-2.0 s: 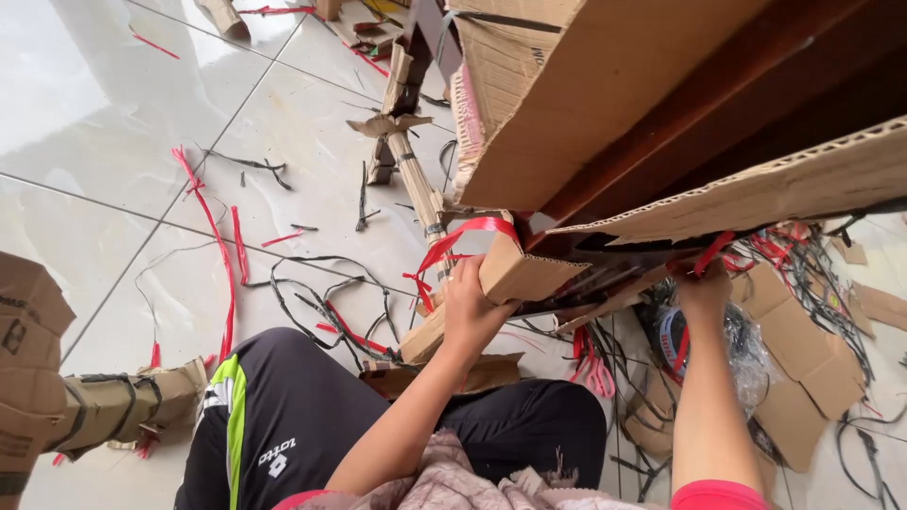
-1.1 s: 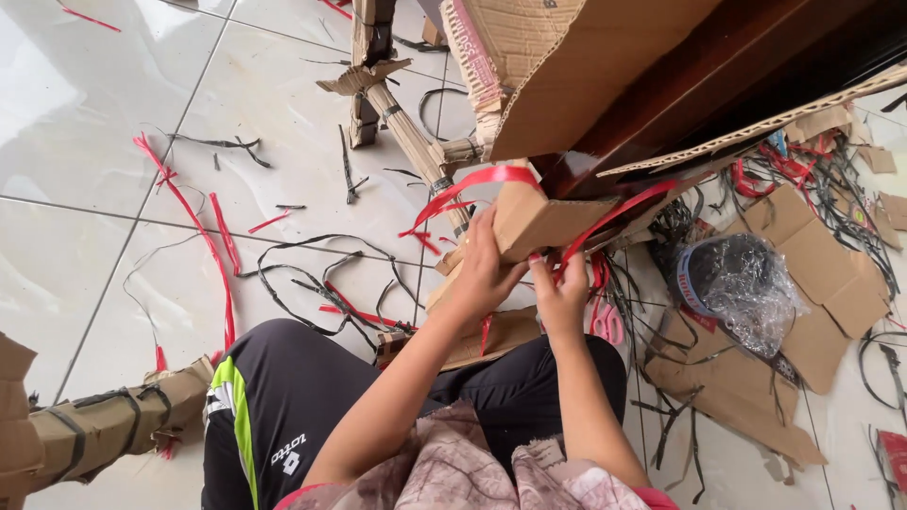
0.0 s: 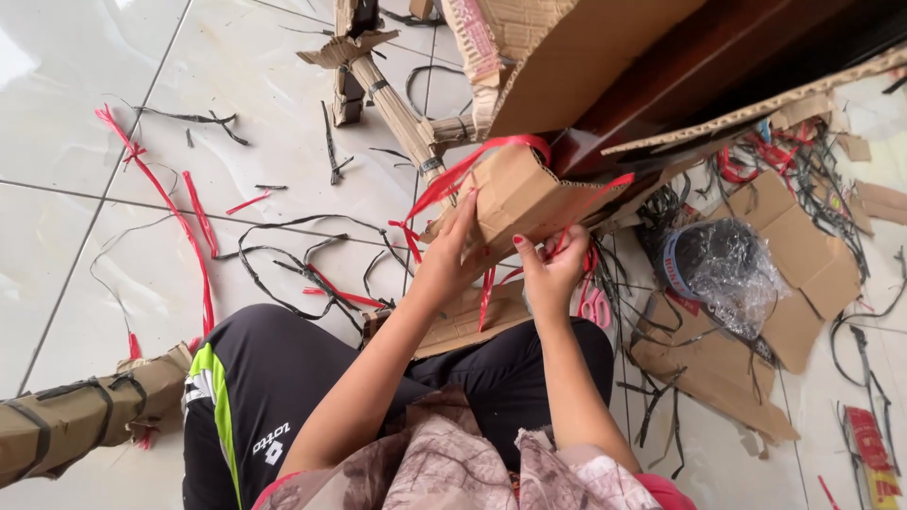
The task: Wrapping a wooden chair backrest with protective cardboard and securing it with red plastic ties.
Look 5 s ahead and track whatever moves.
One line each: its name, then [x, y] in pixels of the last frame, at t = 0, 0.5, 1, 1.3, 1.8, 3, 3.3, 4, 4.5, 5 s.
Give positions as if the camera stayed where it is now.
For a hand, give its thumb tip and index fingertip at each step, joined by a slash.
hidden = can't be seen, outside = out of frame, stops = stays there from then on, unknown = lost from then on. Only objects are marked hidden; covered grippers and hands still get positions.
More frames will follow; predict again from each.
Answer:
folded brown cardboard sleeve: [513, 210] [514, 203] [526, 208] [520, 214] [516, 215] [516, 223] [515, 219] [520, 213] [536, 248] [536, 210]
long red plastic tie: [503, 143] [459, 155] [476, 166] [493, 171] [510, 167] [480, 171] [485, 160] [475, 145] [468, 182] [455, 173]
left hand: [492, 256]/[476, 191] [493, 260]/[478, 192] [498, 270]/[486, 194] [500, 270]/[487, 205] [499, 265]/[480, 201] [503, 267]/[484, 217] [504, 265]/[483, 215] [482, 303]/[436, 264] [487, 291]/[445, 248] [490, 287]/[448, 235]
right hand: [517, 233]/[558, 232] [508, 218]/[574, 198] [486, 236]/[562, 222] [493, 240]/[573, 217] [491, 232]/[579, 213] [535, 296]/[533, 279] [480, 245]/[542, 222] [490, 237]/[560, 214] [513, 271]/[601, 264] [510, 237]/[596, 224]

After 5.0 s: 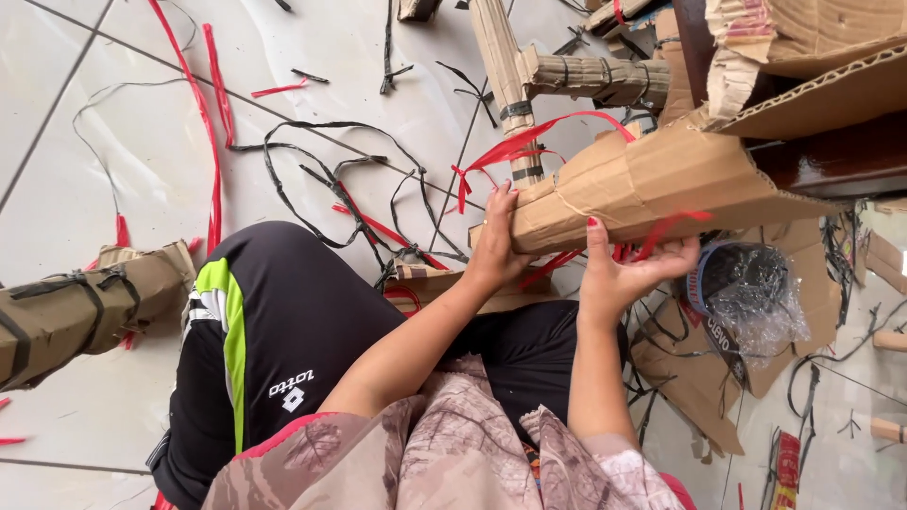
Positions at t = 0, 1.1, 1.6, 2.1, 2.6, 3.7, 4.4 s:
folded brown cardboard sleeve: [631, 191] [641, 175] [610, 173] [608, 166] [601, 161] [614, 174] [605, 183]
long red plastic tie: [560, 120] [561, 98] [552, 88] [642, 254] [565, 78] [560, 89] [557, 95]
left hand: [537, 254]/[519, 187] [567, 225]/[610, 147] [633, 212]/[607, 161] [621, 197]/[595, 157] [618, 191]/[587, 154] [608, 218]/[624, 165] [612, 161]/[604, 172]
right hand: [594, 212]/[700, 228] [579, 208]/[657, 207] [586, 228]/[616, 208] [747, 309]/[724, 301] [627, 221]/[643, 203] [581, 229]/[637, 184] [571, 217]/[628, 185]

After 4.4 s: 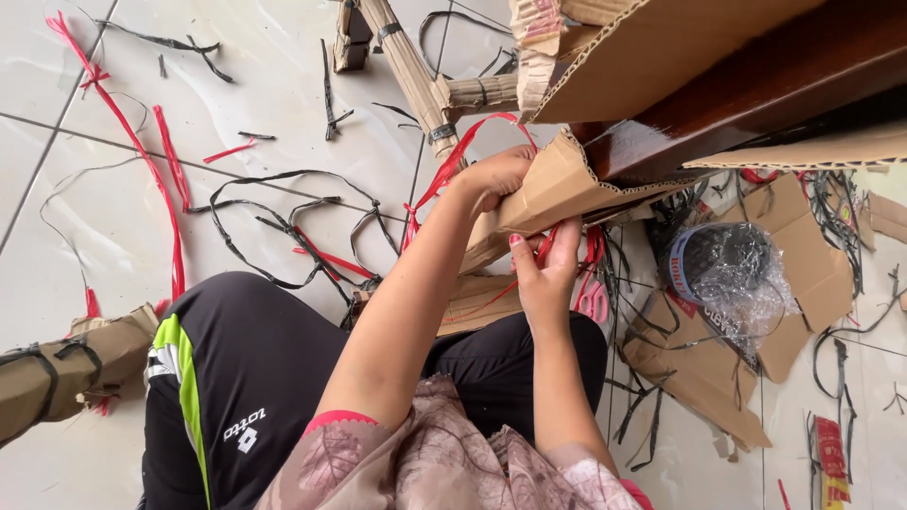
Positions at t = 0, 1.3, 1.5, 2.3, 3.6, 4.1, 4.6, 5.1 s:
folded brown cardboard sleeve: [546, 198] [552, 203] [552, 198] [533, 205] [509, 194] [510, 199] stops
long red plastic tie: [475, 130] [481, 126] [473, 130] [481, 122] [478, 109] [463, 125] [470, 128] [456, 122]
left hand: [551, 175]/[548, 187] [569, 226]/[559, 159] [564, 221]/[559, 161] [555, 219]/[558, 158] [530, 210]/[535, 157] [530, 136]/[540, 149] [565, 149]/[561, 162] [564, 129]/[556, 151]
right hand: [516, 238]/[562, 198] [579, 233]/[574, 228] [579, 223]/[570, 244] [626, 215]/[640, 177] [577, 179]/[584, 181] [584, 189]/[591, 189] [579, 211]/[608, 189] [591, 198]/[597, 220]

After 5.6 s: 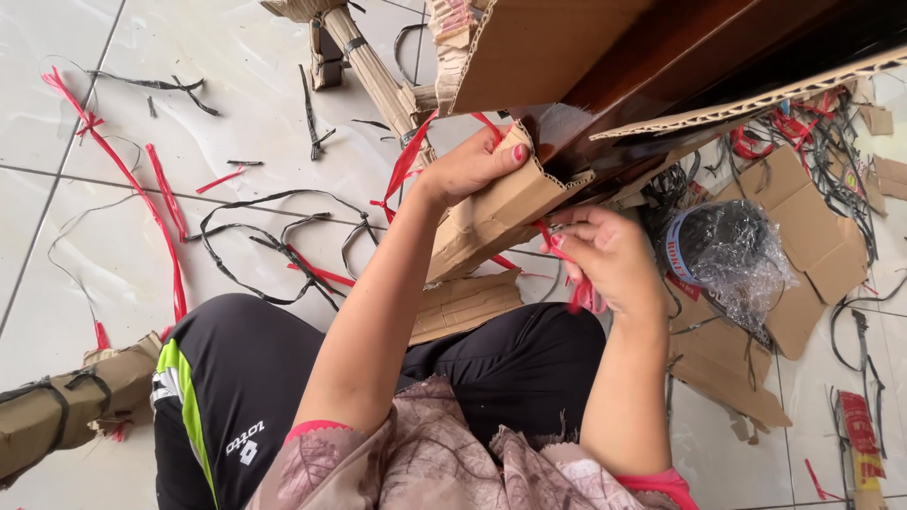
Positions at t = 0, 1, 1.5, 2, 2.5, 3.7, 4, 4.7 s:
folded brown cardboard sleeve: [493, 210] [505, 201] [508, 203] [486, 220] [466, 217] [473, 204] [475, 203] [481, 194]
long red plastic tie: [419, 136] [438, 148] [469, 133] [433, 143] [389, 174] [360, 286] [395, 136] [432, 200]
left hand: [527, 152]/[525, 163] [481, 119]/[497, 116] [452, 97]/[449, 90] [378, 92]/[398, 83] [244, 155]/[273, 167] [435, 134]/[405, 192] [483, 128]/[472, 127] [467, 113]/[468, 116]
right hand: [557, 242]/[556, 218] [594, 197]/[590, 193] [600, 210]/[595, 208] [609, 286]/[598, 293] [490, 176]/[547, 195] [497, 157]/[532, 207] [491, 164]/[528, 220] [493, 159]/[529, 217]

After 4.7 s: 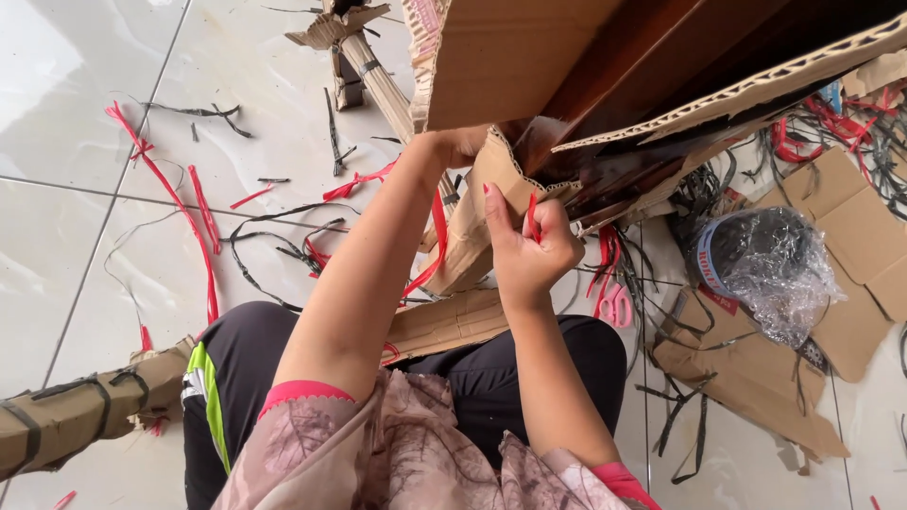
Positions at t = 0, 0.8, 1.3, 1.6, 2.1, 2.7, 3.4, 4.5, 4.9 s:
folded brown cardboard sleeve: [479, 220] [479, 219] [483, 226] [487, 236] [482, 212] [492, 201] [486, 264] [555, 272] [555, 272]
long red plastic tie: [439, 227] [440, 247] [419, 152] [425, 200] [422, 230] [424, 227] [530, 240] [524, 215] [527, 232]
left hand: [476, 144]/[479, 146] [473, 104]/[486, 101] [415, 138]/[437, 143] [495, 200]/[506, 201] [533, 223]/[533, 221] [513, 245]/[524, 241] [525, 229]/[519, 221] [522, 214]/[534, 176] [516, 244]/[529, 222]
right hand: [487, 186]/[526, 241] [485, 187]/[525, 245] [506, 184]/[525, 243] [506, 204]/[541, 249] [671, 245]/[613, 287] [438, 301]/[493, 254] [516, 250]/[520, 256] [527, 212]/[530, 215] [536, 223]/[521, 232]

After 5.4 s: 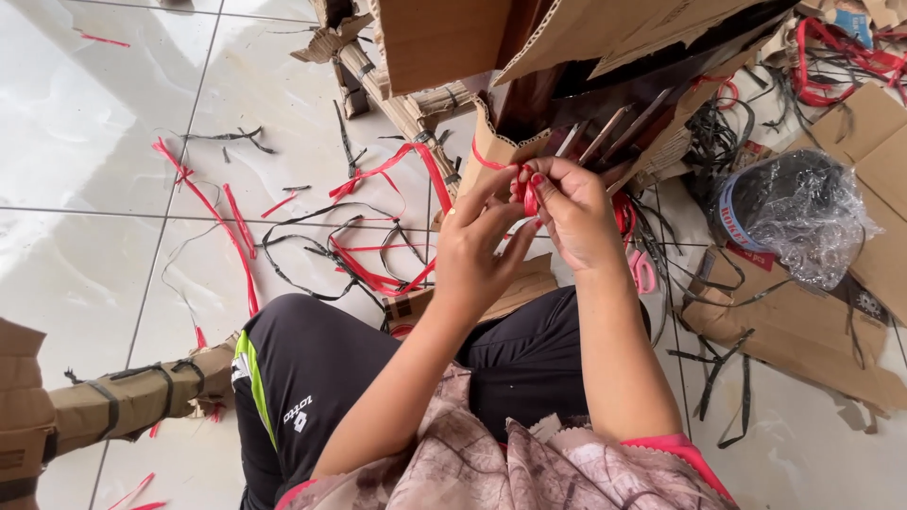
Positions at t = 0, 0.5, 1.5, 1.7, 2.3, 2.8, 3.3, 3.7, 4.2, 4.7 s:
long red plastic tie: [522, 184] [502, 175] [527, 185] [527, 180] [524, 180] [523, 212] [507, 197] [492, 180] [489, 179] [472, 179]
left hand: [531, 218]/[525, 208] [469, 185]/[492, 205] [505, 206]/[522, 201] [498, 187]/[503, 193] [503, 187]/[509, 187] [532, 200]/[522, 209] [495, 200]/[495, 209] [438, 168]/[440, 177] [425, 203]/[418, 201] [438, 233]/[426, 230]
right hand: [529, 177]/[520, 176] [538, 162]/[546, 166] [550, 172]/[547, 200] [556, 164]/[554, 183] [528, 186]/[535, 170] [519, 186]/[527, 186] [524, 179]/[526, 184] [551, 172]/[558, 186] [549, 178]/[549, 206] [484, 319]/[481, 313]

